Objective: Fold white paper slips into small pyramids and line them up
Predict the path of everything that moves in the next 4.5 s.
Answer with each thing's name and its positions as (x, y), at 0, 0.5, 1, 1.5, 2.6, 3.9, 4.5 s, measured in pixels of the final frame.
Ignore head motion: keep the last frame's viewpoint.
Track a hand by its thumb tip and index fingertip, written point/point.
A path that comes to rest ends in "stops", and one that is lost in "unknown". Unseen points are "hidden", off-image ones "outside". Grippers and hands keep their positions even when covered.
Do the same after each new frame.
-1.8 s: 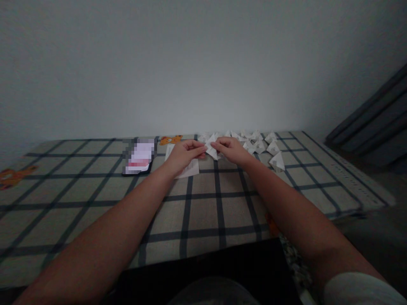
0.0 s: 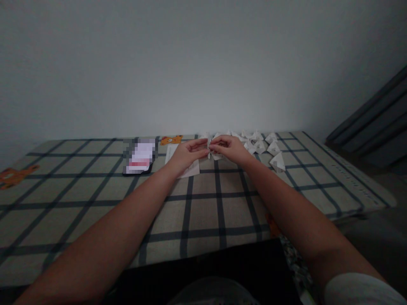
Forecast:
left hand: (210, 151)/(209, 141) (208, 151)/(208, 139) (202, 147)/(206, 138) (206, 147)/(206, 138) (209, 151)/(210, 151) (211, 153)/(210, 158) (210, 153)/(210, 155)

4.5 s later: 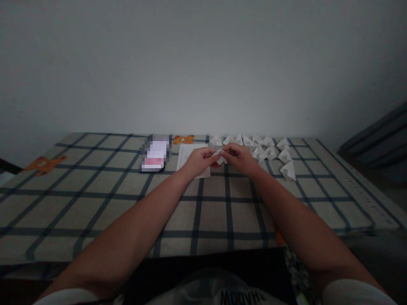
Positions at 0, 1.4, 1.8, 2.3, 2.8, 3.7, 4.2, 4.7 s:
folded white paper piece: (220, 157) (218, 156) (218, 156) (217, 158) (217, 156) (216, 142) (216, 144) (215, 146)
left hand: (222, 157)/(221, 158) (218, 152)/(220, 149) (217, 152)/(220, 148) (219, 153)/(220, 152) (216, 150)/(218, 148) (202, 138)/(201, 139) (218, 152)/(212, 141) (219, 155)/(214, 141)
right hand: (221, 154)/(221, 155) (221, 153)/(218, 147) (220, 153)/(221, 154) (220, 153)/(219, 156) (221, 151)/(221, 153) (231, 139)/(232, 141) (230, 145)/(229, 141) (222, 155)/(216, 148)

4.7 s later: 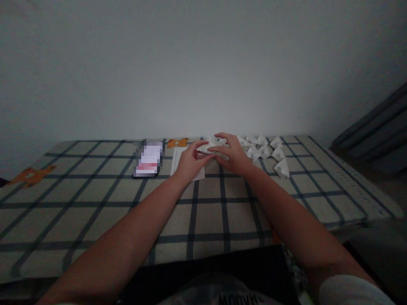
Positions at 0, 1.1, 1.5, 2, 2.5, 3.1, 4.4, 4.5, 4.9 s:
left hand: (213, 157)/(208, 143) (214, 158)/(213, 145) (214, 158)/(213, 146) (213, 157)/(211, 145) (211, 155)/(210, 144) (209, 149)/(208, 152) (209, 149)/(208, 150) (209, 149)/(207, 154) (205, 145)/(207, 152)
right hand: (217, 156)/(210, 150) (216, 158)/(210, 156) (216, 158)/(212, 156) (216, 157)/(212, 152) (215, 155)/(214, 151) (216, 151)/(216, 151) (214, 155)/(214, 153) (213, 156)/(213, 154) (213, 154)/(216, 156)

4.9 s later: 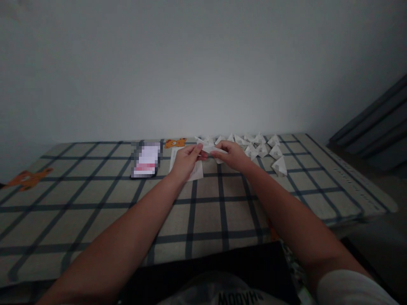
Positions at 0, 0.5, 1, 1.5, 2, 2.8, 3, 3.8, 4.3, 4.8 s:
folded white paper piece: (209, 148) (209, 149) (211, 152) (208, 148) (208, 150) (206, 151) (209, 153) (210, 156) (209, 154) (211, 156)
left hand: (203, 144)/(205, 151) (207, 149)/(203, 155) (207, 150)/(207, 160) (201, 144)/(203, 149) (209, 152)/(208, 152) (201, 145)/(203, 154) (205, 147)/(207, 150) (208, 157)/(210, 145) (207, 151)/(206, 155) (211, 155)/(211, 158)
right hand: (211, 154)/(215, 155) (210, 157)/(213, 155) (213, 152)/(218, 157) (210, 158)/(209, 156) (211, 158)/(210, 161) (209, 159)/(216, 164) (210, 157)/(218, 162) (214, 153)/(217, 157) stops

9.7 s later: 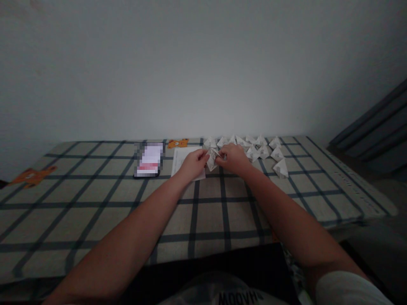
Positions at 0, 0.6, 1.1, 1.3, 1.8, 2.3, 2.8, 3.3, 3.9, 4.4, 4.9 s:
left hand: (211, 157)/(212, 158) (212, 158)/(215, 153) (210, 158)/(210, 154) (210, 161)/(210, 155) (209, 158)/(212, 159) (204, 155)/(204, 148) (207, 156)/(205, 150) (209, 166)/(209, 157) (219, 164)/(220, 163) (216, 163)/(217, 156) (190, 154)/(193, 150)
right hand: (217, 158)/(221, 160) (216, 160)/(220, 161) (217, 160)/(222, 162) (216, 161)/(221, 162) (217, 160)/(221, 162) (219, 147)/(224, 152) (223, 157)/(222, 156) (223, 162)/(225, 159) (228, 158)/(229, 157) (223, 156)/(223, 152) (195, 179)/(195, 180)

